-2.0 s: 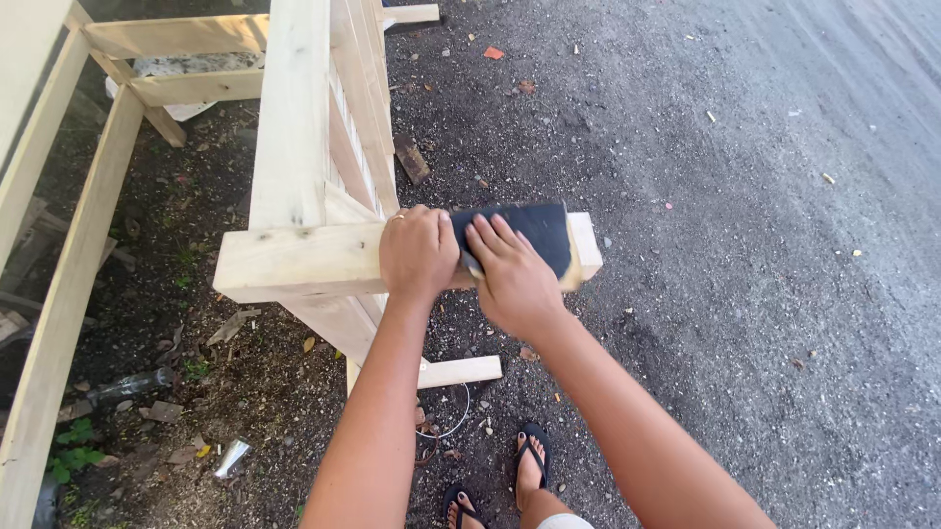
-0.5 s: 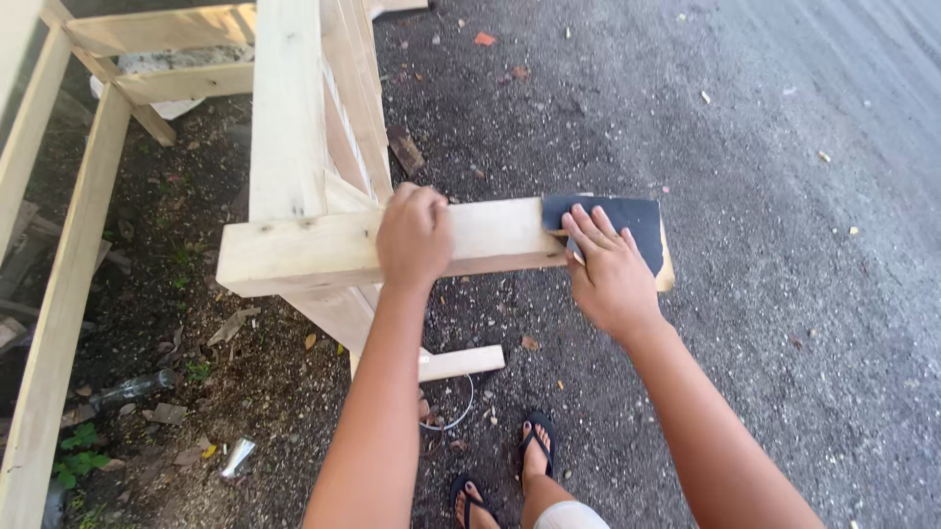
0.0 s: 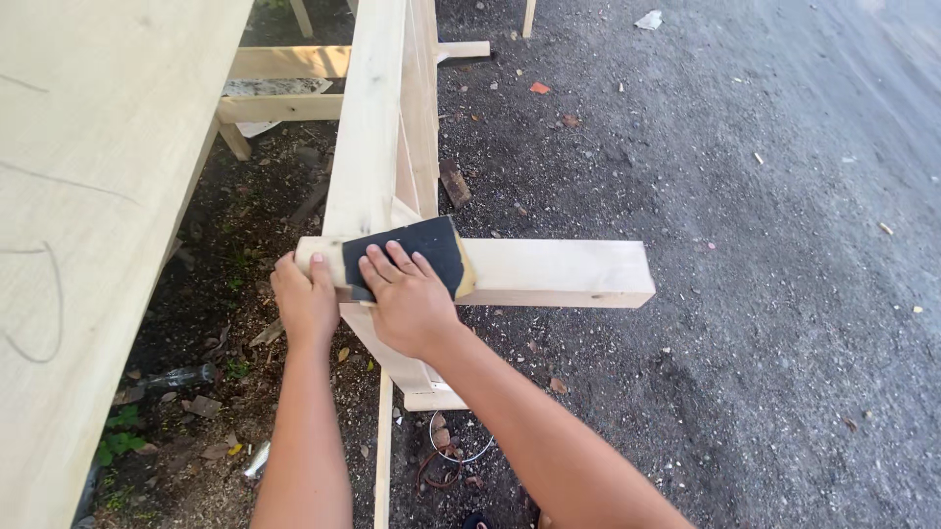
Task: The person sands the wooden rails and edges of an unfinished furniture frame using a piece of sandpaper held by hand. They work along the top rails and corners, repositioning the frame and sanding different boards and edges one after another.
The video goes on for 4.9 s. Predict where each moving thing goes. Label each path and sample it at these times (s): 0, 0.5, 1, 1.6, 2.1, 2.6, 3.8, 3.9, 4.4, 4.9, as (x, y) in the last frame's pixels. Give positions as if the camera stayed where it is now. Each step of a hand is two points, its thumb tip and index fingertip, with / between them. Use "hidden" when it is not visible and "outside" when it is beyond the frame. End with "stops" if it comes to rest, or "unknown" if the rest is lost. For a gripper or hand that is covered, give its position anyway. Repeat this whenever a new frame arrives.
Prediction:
black sandpaper sheet: (407, 259) (552, 272) (575, 253) (477, 243) (424, 305) (417, 303) (298, 287) (274, 307) (235, 307) (257, 298)
left hand: (315, 249)/(290, 247) (317, 255)/(300, 253) (315, 242)/(290, 241) (450, 217)/(442, 200) (477, 320)/(453, 273) (453, 298)/(434, 262) (340, 297)/(331, 279) (320, 277)/(298, 255) (281, 284)/(251, 268) (306, 277)/(280, 252)
right hand: (380, 305)/(374, 263) (516, 300)/(513, 251) (542, 273)/(540, 234) (513, 189)/(502, 205) (478, 250)/(487, 265) (471, 259)/(483, 279) (451, 241)/(460, 244) (450, 237)/(459, 243) (445, 235)/(457, 235) (446, 252)/(460, 261)

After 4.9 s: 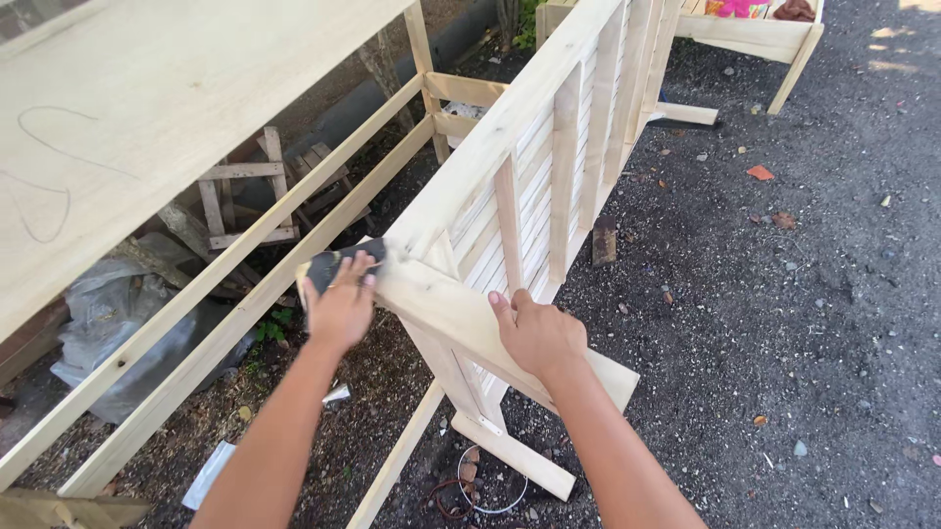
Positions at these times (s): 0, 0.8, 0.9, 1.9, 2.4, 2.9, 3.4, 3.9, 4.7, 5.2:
black sandpaper sheet: (341, 269) (371, 259) (373, 291) (373, 283) (352, 276) (353, 264) (350, 266) (356, 259) (344, 267) (379, 257)
left hand: (379, 268)/(377, 242) (403, 274)/(404, 257) (409, 296)/(410, 272) (406, 285)/(402, 264) (389, 277)/(385, 255) (387, 258)/(382, 238) (383, 251)/(377, 231) (391, 256)/(384, 235) (376, 261)/(371, 243) (417, 274)/(417, 258)
right hand: (499, 298)/(519, 313) (457, 285)/(470, 306) (453, 283)/(466, 304) (459, 282)/(470, 307) (459, 286)/(473, 310) (460, 287)/(474, 310) (458, 286)/(473, 310) (461, 285)/(474, 310) (459, 280)/(476, 302) (457, 276)/(473, 296)

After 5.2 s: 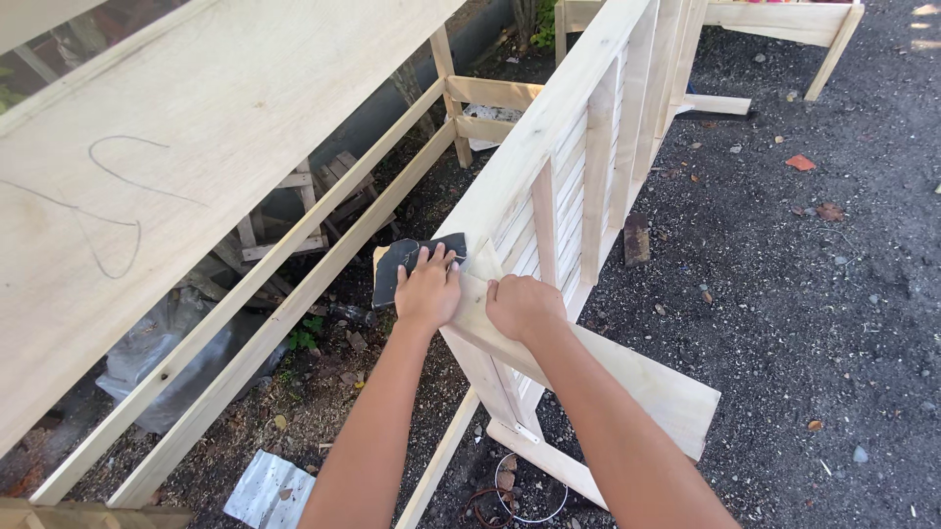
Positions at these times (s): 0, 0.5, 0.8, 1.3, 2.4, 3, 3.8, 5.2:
black sandpaper sheet: (415, 266) (403, 267) (397, 266) (410, 283) (463, 331) (483, 319) (505, 364) (397, 287)
left hand: (454, 282)/(452, 266) (441, 259)/(437, 243) (440, 275)/(438, 253) (440, 295)/(445, 274) (512, 354)/(508, 322) (516, 328)/(484, 294) (522, 372)/(487, 357) (389, 288)/(417, 279)
right hand: (495, 283)/(510, 303) (495, 284)/(509, 309) (496, 290)/(509, 308) (492, 293)/(506, 310) (502, 262)/(506, 279) (519, 270)/(525, 262) (479, 288)/(482, 257) (463, 287)/(443, 258)

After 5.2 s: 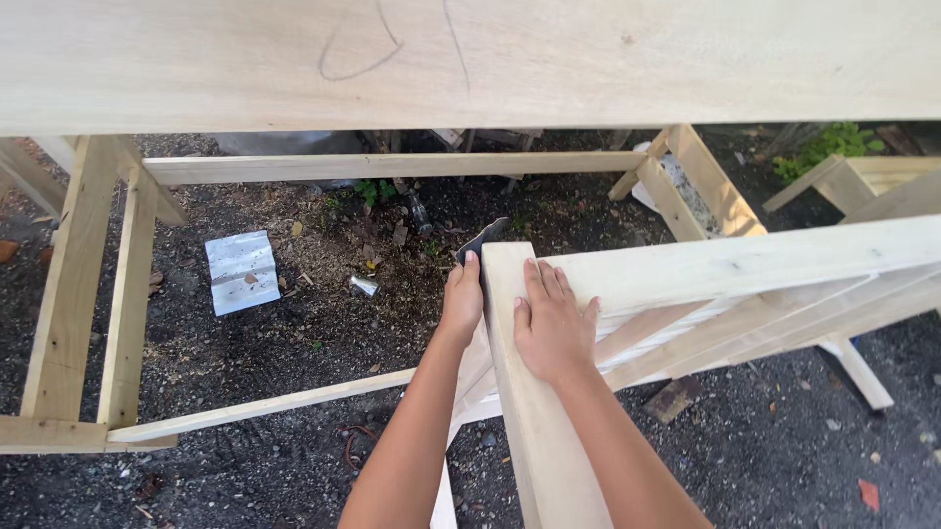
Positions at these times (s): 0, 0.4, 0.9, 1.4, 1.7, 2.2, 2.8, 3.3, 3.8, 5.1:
black sandpaper sheet: (476, 247) (467, 259) (514, 343) (474, 371) (533, 483) outside (491, 463) (506, 459) (500, 430) (524, 480)
left hand: (471, 242)/(496, 256) (467, 256)/(486, 268) (554, 391)/(546, 345) (507, 422)/(511, 370) outside/(538, 468) outside/(526, 502) (499, 499)/(499, 447) (514, 497)/(510, 442) (512, 470)/(534, 445) (535, 523)/(515, 461)
right hand: (523, 305)/(533, 265) (513, 304)/(525, 263) (609, 372)/(640, 333) (617, 470)/(654, 433) (564, 439)/(570, 389) (561, 413)/(571, 373) (542, 425)/(560, 378) (559, 438)/(576, 397) (577, 445)/(585, 425) (576, 459)/(585, 451)

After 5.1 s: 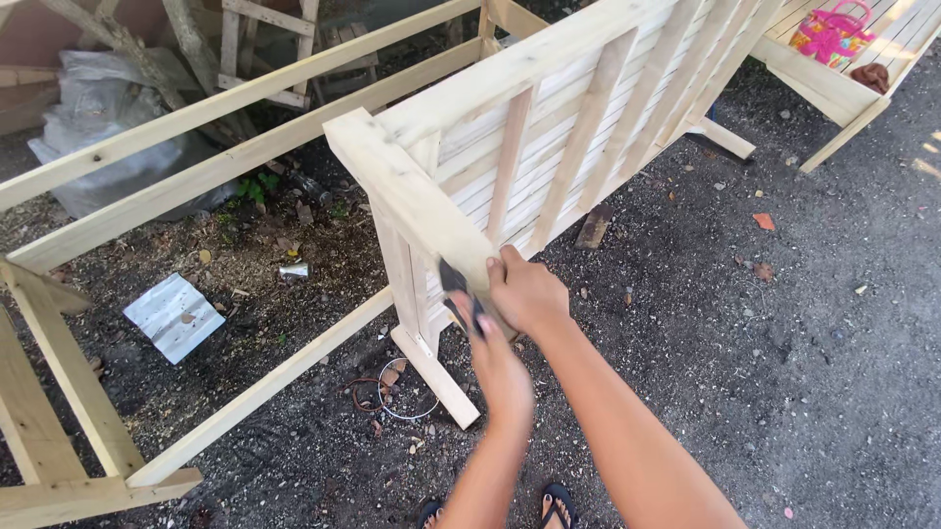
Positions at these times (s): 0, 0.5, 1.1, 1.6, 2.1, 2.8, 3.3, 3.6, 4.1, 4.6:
black sandpaper sheet: (462, 294) (476, 322) (427, 293) (443, 298) (470, 319) (418, 234) (446, 283) (376, 215) (396, 232) (376, 187)
left hand: (478, 312)/(454, 290) (487, 329)/(460, 305) (441, 302)/(458, 290) (458, 314)/(444, 294) (477, 320)/(458, 297) (434, 254)/(417, 237) (458, 294)/(440, 269) (392, 223)/(404, 225) (413, 247)/(400, 232) (395, 195)/(372, 180)
right hand: (493, 261)/(504, 259) (486, 263)/(498, 268) (482, 264)/(494, 265) (479, 265)/(490, 263) (489, 268)/(501, 271) (513, 264)/(523, 261) (511, 282)/(523, 277) (506, 288)/(521, 291) (434, 202)/(452, 192) (470, 207)/(487, 196)

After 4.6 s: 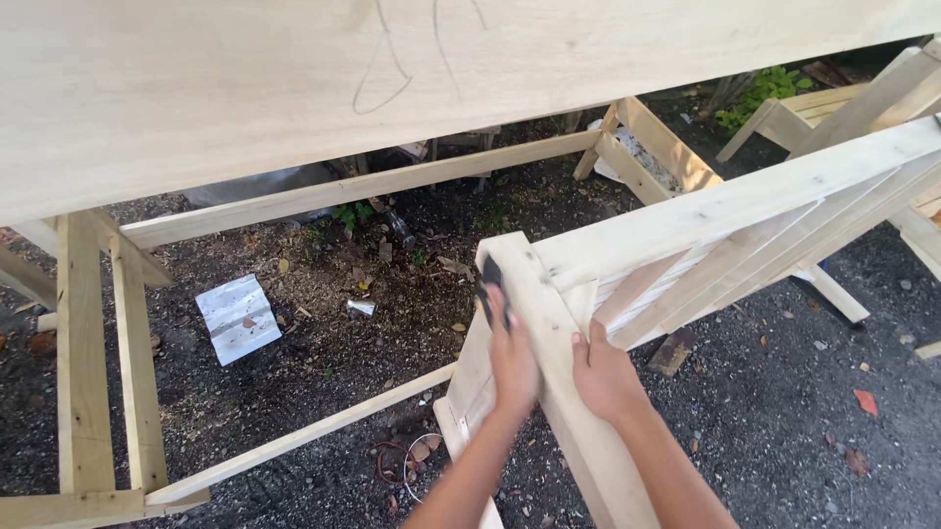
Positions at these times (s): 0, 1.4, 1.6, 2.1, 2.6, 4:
black sandpaper sheet: (493, 291) (480, 237) (530, 314) (557, 357) (714, 393) (585, 387)
left hand: (512, 308)/(488, 279) (505, 249)/(503, 229) (557, 363)/(564, 332) (565, 419)/(583, 377) (696, 339)/(699, 348) (531, 320)/(548, 288)
right hand: (579, 333)/(595, 320) (564, 343)/(582, 332) (582, 344)/(584, 356) (681, 393)/(667, 375) (739, 450)/(739, 358) (581, 403)/(572, 372)

